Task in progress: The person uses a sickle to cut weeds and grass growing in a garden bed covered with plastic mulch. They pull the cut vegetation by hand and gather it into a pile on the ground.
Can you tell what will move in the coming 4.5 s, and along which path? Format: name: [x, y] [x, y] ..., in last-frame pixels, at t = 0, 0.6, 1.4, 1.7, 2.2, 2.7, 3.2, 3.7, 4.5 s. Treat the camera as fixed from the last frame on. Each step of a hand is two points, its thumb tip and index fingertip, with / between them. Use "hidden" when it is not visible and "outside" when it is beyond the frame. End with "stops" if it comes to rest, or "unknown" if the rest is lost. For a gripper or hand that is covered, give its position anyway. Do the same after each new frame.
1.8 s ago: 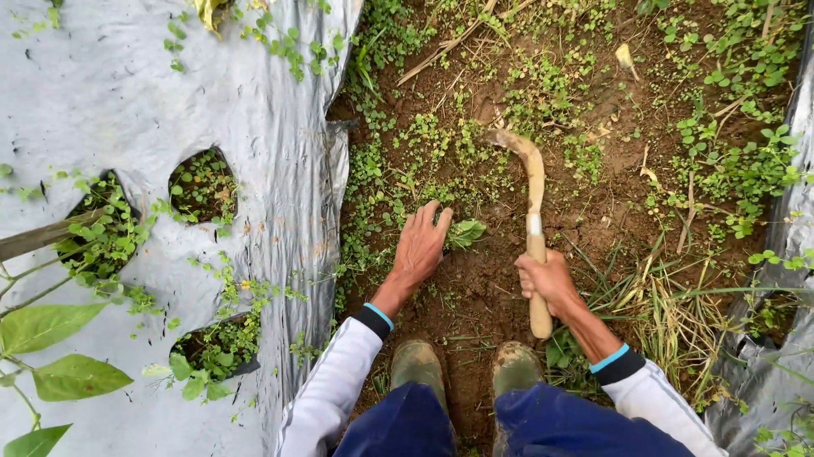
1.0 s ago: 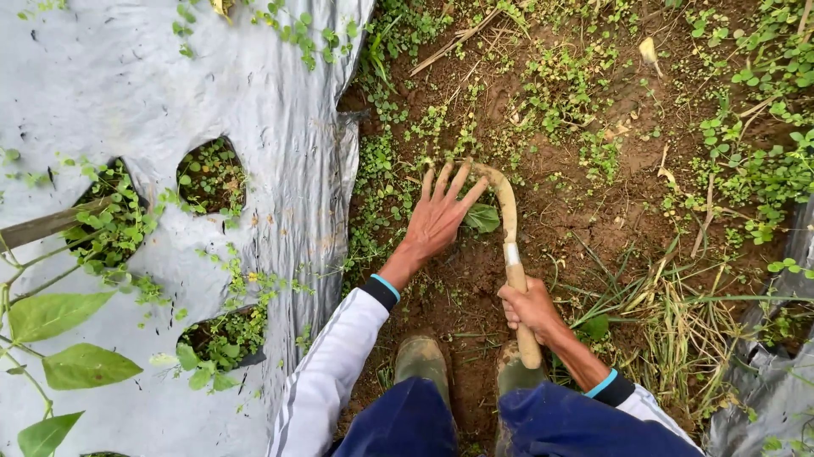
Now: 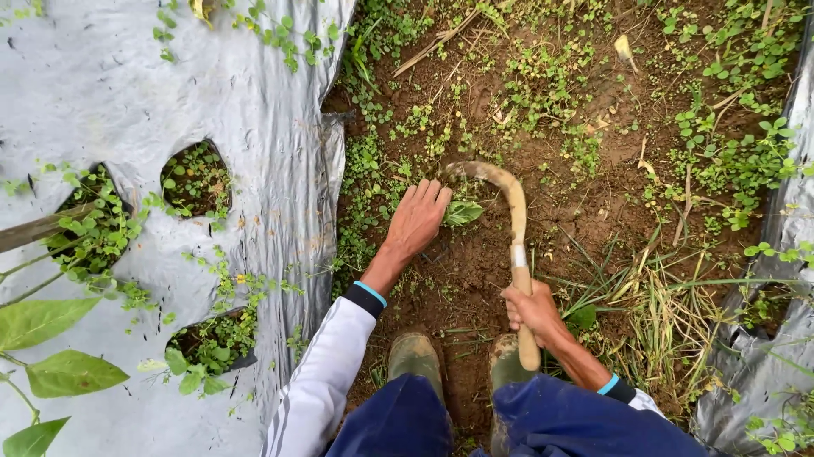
sickle with wooden handle: [519, 240] [488, 238] [557, 234] [545, 235] [506, 247] [516, 227] [478, 246] [493, 203] [466, 209]
left hand: [433, 206]/[439, 203] [425, 216]/[438, 202] [447, 211]/[455, 208] [460, 191]/[468, 184] [393, 265]/[397, 244] [398, 277]/[404, 252] [394, 261]/[402, 246] [391, 267]/[393, 241] [378, 264]/[380, 239]
right hand: [504, 293]/[507, 296] [487, 286]/[489, 289] [522, 282]/[529, 284] [514, 285]/[522, 288] [503, 301]/[507, 303] [497, 282]/[497, 281] [490, 296]/[491, 296] [485, 256]/[485, 258] [469, 260]/[475, 262]

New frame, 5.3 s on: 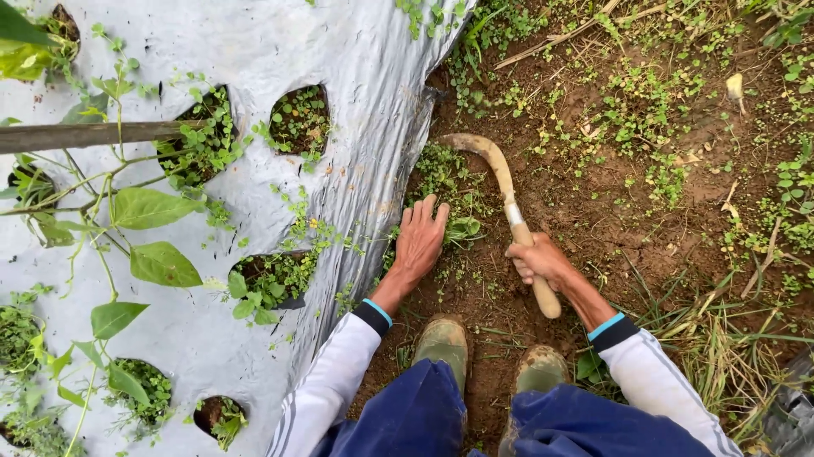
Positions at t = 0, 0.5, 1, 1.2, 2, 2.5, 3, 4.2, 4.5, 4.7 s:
sickle with wooden handle: [509, 199] [530, 224] [538, 230] [540, 200] [524, 238] [531, 256] [540, 226] [534, 223] [531, 236] [536, 221]
bunch of weeds with a long ribbed leaf: [462, 228] [464, 186] [469, 239] [471, 240] [476, 216] [474, 237] [457, 263] [458, 278] [443, 231] [437, 211]
left hand: [427, 228]/[441, 213] [435, 176]/[451, 148] [442, 244]/[450, 236] [446, 240]/[455, 226] [442, 224]/[460, 199] [440, 240]/[455, 231] [437, 284]/[441, 243] [430, 282]/[443, 270] [424, 240]/[435, 209] [428, 212]/[425, 198]
right hand: [508, 249]/[512, 254] [517, 273]/[522, 276] [534, 279]/[536, 284] [522, 249]/[524, 253] [518, 289]/[521, 291] [535, 307]/[540, 311] [515, 276]/[517, 277] [515, 273]/[522, 274] [520, 288]/[525, 291] [525, 273]/[527, 272]

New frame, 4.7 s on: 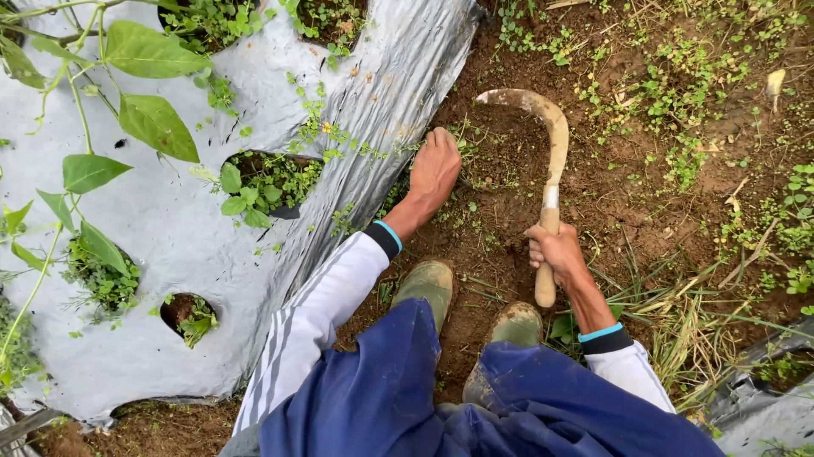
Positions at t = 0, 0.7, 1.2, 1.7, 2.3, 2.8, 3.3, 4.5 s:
sickle with wooden handle: [553, 183] [555, 221] [583, 227] [575, 280] [686, 285] [529, 212] [546, 206] [564, 188]
bunch of weeds with a long ribbed leaf: [458, 150] [464, 224] [489, 237] [514, 239] [584, 270] [609, 264] stops
left hand: [444, 153]/[444, 138] [442, 244]/[457, 212] [471, 229]/[501, 215] [501, 223]/[532, 217] [563, 297]/[589, 244] [385, 246]/[384, 241] [380, 235]/[385, 246] [298, 210]/[292, 175]
right hand: [529, 233]/[531, 233] [543, 271]/[546, 273] [565, 276]/[564, 279] [570, 336]/[572, 342] [643, 327]/[656, 340] [525, 260]/[532, 258] [531, 255]/[535, 253] [529, 222]/[535, 238]

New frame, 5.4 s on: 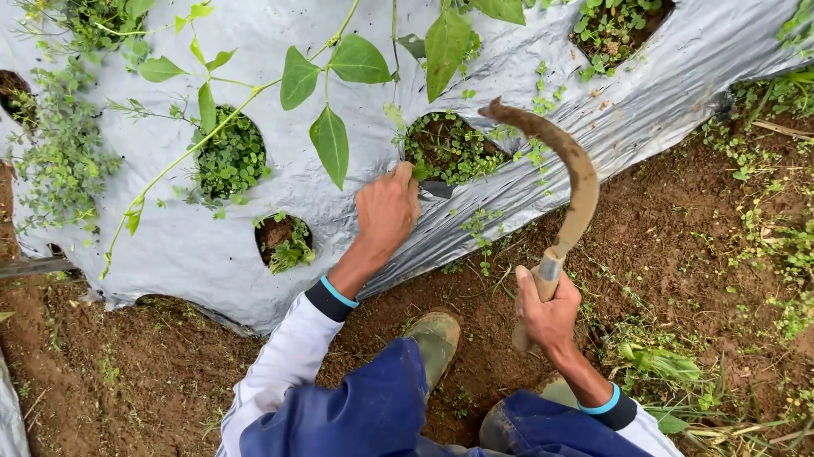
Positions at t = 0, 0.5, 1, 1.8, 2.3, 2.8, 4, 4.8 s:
sickle with wooden handle: [560, 249] [506, 249] [569, 248] [579, 250] [583, 253] [585, 251] [577, 263] [576, 263]
bunch of round-leaved weeds: [439, 157] [428, 164] [433, 147] [462, 153] [461, 152] [485, 163] [467, 175] [466, 172]
left hand: [408, 182]/[407, 185] [409, 179]/[420, 181] [412, 146]/[409, 127] [441, 138]/[458, 124] [439, 150]/[449, 148] [494, 178]/[490, 147] [436, 188]/[463, 177] [451, 187]/[444, 180]
right hand: [521, 272]/[522, 282] [497, 289]/[498, 292] [531, 277]/[530, 283] [540, 279]/[540, 283] [544, 281]/[545, 285] [545, 277]/[548, 284] [542, 286]/[543, 293] [558, 294]/[561, 307]

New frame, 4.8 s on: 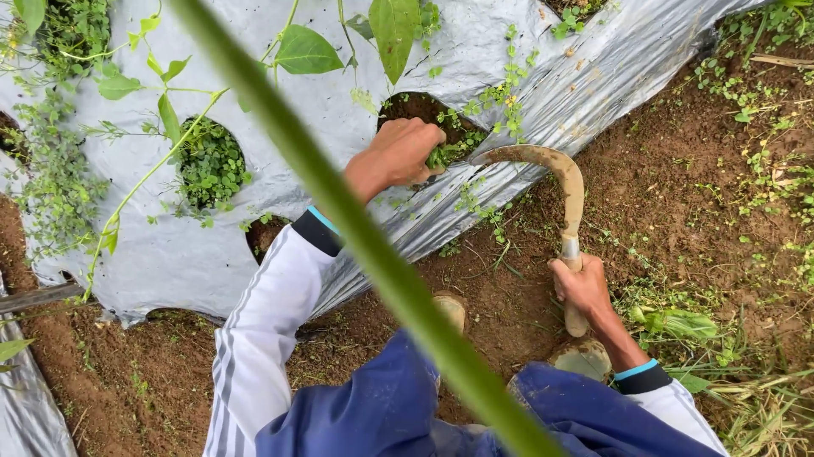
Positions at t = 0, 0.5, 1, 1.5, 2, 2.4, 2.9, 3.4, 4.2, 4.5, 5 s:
sickle with wooden handle: [571, 231] [558, 237] [555, 233] [552, 232] [549, 231] [549, 232] [549, 233] [548, 229] [550, 231] [550, 231] [571, 236]
bunch of round-leaved weeds: [443, 152] [438, 155] [414, 112] [435, 133] [451, 149] [424, 137] [410, 136] [426, 150] [435, 158] [421, 144] [434, 161]
left hand: [431, 170]/[422, 163] [452, 158]/[442, 164] [385, 120]/[404, 110] [434, 165]/[439, 154] [451, 155]/[453, 134] [423, 139]/[421, 126] [382, 136]/[387, 117] [411, 164]/[419, 145] [439, 167]/[450, 150] [397, 147]/[418, 135] [416, 168]/[444, 156]
right hand: [556, 265]/[560, 278] [553, 264]/[569, 258] [547, 268]/[553, 276] [543, 269]/[552, 283] [541, 268]/[550, 281] [542, 269]/[549, 282] [543, 267]/[551, 282] [543, 266]/[550, 280] [542, 266]/[552, 279] stops

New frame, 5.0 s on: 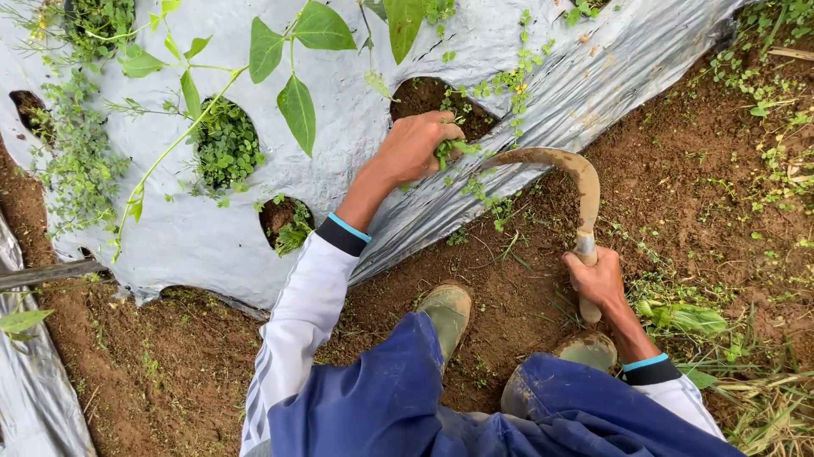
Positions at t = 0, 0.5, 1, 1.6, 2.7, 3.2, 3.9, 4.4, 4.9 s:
sickle with wooden handle: [585, 228] [572, 223] [566, 224] hidden [604, 210] [548, 221] [541, 222] [573, 215] [565, 215]
bunch of round-leaved weeds: [450, 149] [421, 141] [411, 186] hidden [529, 254] stops
thin small-leaved weed sprig: [486, 199] [486, 199] [486, 199] hidden [496, 206] [499, 223] [522, 282] [522, 248] [522, 248]
left hand: [433, 153]/[462, 141] [421, 144]/[431, 137] [382, 184]/[408, 178] [390, 204]/[405, 196] [472, 192]/[489, 182] [476, 209]/[487, 204] [507, 261]/[518, 264] [493, 200]/[470, 182] [464, 200]/[468, 195]
right hand: [567, 260]/[570, 269] [555, 261]/[563, 272] [555, 261]/[557, 269] [544, 250]/[553, 256] [588, 252]/[586, 258] [547, 261]/[550, 269] [540, 257]/[550, 272] [561, 253]/[561, 261] [555, 253]/[557, 265]

